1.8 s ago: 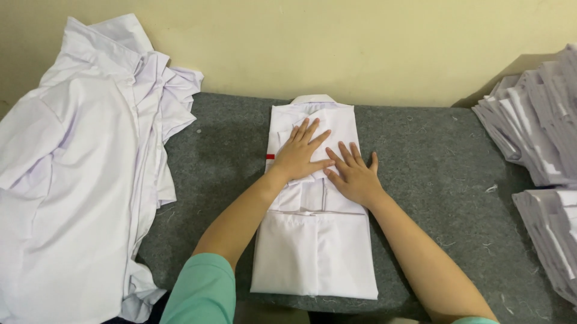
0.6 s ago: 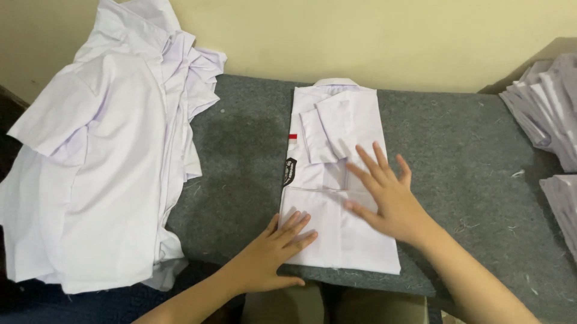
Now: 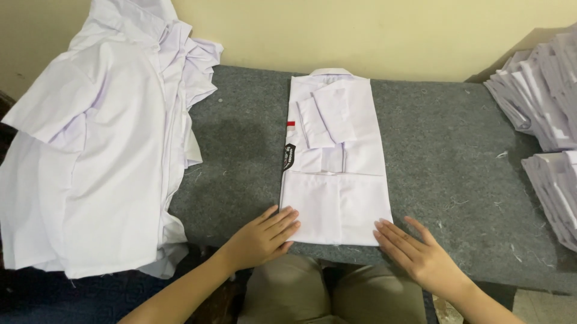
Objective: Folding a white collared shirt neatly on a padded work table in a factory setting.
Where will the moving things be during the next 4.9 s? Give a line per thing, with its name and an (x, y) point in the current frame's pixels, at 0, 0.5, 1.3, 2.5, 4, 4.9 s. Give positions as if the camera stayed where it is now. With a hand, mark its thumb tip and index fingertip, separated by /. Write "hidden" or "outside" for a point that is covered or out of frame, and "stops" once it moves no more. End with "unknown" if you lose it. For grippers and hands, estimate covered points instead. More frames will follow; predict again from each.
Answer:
white collared shirt with red flag patch: (334, 160) (335, 173) (336, 173) (341, 158) (334, 149) (332, 155)
left hand: (292, 243)/(299, 223) (290, 262)/(298, 246) (280, 246)/(301, 207) (287, 169)/(285, 181) (336, 103)/(334, 105) (340, 103)/(330, 107)
right hand: (395, 248)/(377, 233) (388, 272)/(379, 256) (390, 258)/(377, 221) (412, 184)/(403, 187) (378, 131)/(378, 139) (378, 139)/(385, 140)

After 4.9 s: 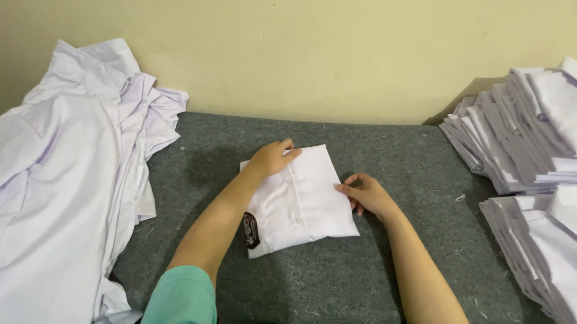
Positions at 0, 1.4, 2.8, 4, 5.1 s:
white collared shirt with red flag patch: (298, 200) (282, 242) (283, 240) (285, 240) (280, 240)
left hand: (299, 151)/(291, 154) (237, 218)/(223, 235) (345, 188)/(329, 176) (337, 182)/(347, 176) (282, 235)/(276, 209)
right hand: (336, 187)/(346, 187) (346, 244)/(341, 251) (301, 281)/(316, 243) (301, 281)/(319, 245) (297, 236)/(320, 206)

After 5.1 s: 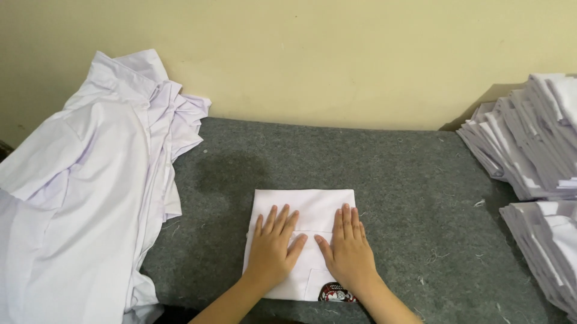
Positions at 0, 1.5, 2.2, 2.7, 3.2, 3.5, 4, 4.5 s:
white collared shirt with red flag patch: (302, 243) (301, 220) (325, 232) (323, 242) stops
left hand: (304, 238)/(298, 213) (229, 205)/(229, 194) (274, 256)/(263, 227) (269, 287)/(267, 266) (286, 213)/(285, 193) (286, 206)/(285, 204) (281, 201)/(284, 199) (281, 205)/(283, 203)
right hand: (318, 240)/(340, 211) (335, 256)/(317, 228) (378, 248)/(383, 232) (387, 292)/(388, 302) (363, 211)/(364, 204) (355, 209)/(357, 210) (357, 206)/(357, 208) (353, 197)/(353, 203)

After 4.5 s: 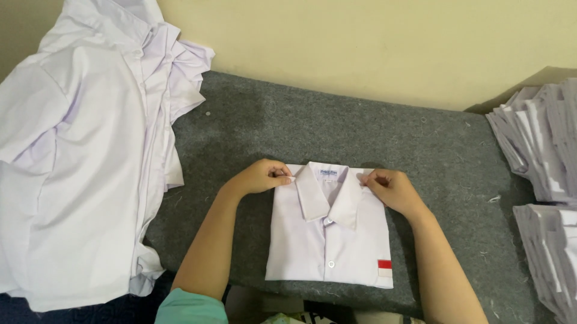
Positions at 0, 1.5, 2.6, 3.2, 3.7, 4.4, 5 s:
left hand: (289, 182)/(291, 179) (284, 181)/(284, 189) (387, 305)/(401, 269) (387, 304)/(401, 271) (387, 304)/(401, 271) (387, 315)/(400, 269) (313, 233)/(310, 213)
right hand: (366, 180)/(365, 187) (375, 190)/(376, 194) (375, 184)/(374, 192) (360, 179)/(360, 181) (358, 170)/(365, 188) (373, 192)/(386, 208) (373, 195)/(375, 197)

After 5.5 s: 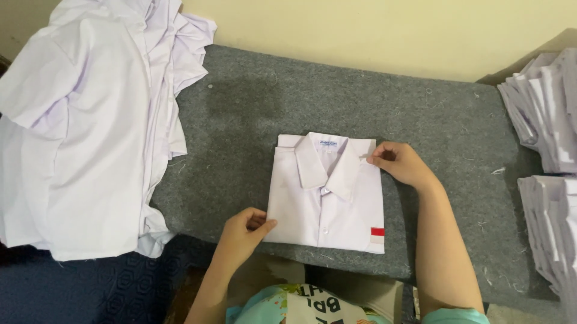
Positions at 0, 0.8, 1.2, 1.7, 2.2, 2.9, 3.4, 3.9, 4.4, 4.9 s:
left hand: (276, 221)/(272, 223) (269, 231)/(272, 235) (271, 234)/(271, 224) (274, 235)/(261, 214) (265, 232)/(262, 213) (270, 232)/(257, 207) (268, 236)/(259, 214) (254, 216)/(246, 198) (316, 222)/(309, 197) (263, 244)/(262, 239)
right hand: (369, 158)/(375, 164) (385, 247)/(385, 249) (383, 247)/(382, 250) (383, 247)/(381, 251) (382, 249)/(377, 244) (385, 245)/(380, 252) (384, 245)/(382, 253) (396, 237)/(397, 236) (326, 226)/(346, 195) (320, 235)/(321, 214)

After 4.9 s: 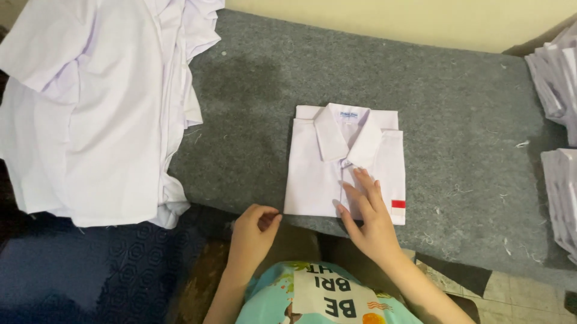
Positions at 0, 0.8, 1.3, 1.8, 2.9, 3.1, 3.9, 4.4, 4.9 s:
left hand: (280, 217)/(279, 213) (288, 215)/(284, 215) (290, 214)/(286, 213) (286, 213)/(283, 215) (281, 196)/(272, 192) (323, 185)/(320, 168) (376, 163)/(368, 136) (377, 159)/(369, 129) (353, 125)/(350, 102)
right hand: (341, 208)/(342, 187) (344, 208)/(342, 194) (292, 209)/(293, 182) (288, 208)/(291, 181) (355, 185)/(379, 161) (355, 183)/(375, 160) (359, 134)/(356, 113) (384, 123)/(381, 124) (399, 118)/(387, 100)

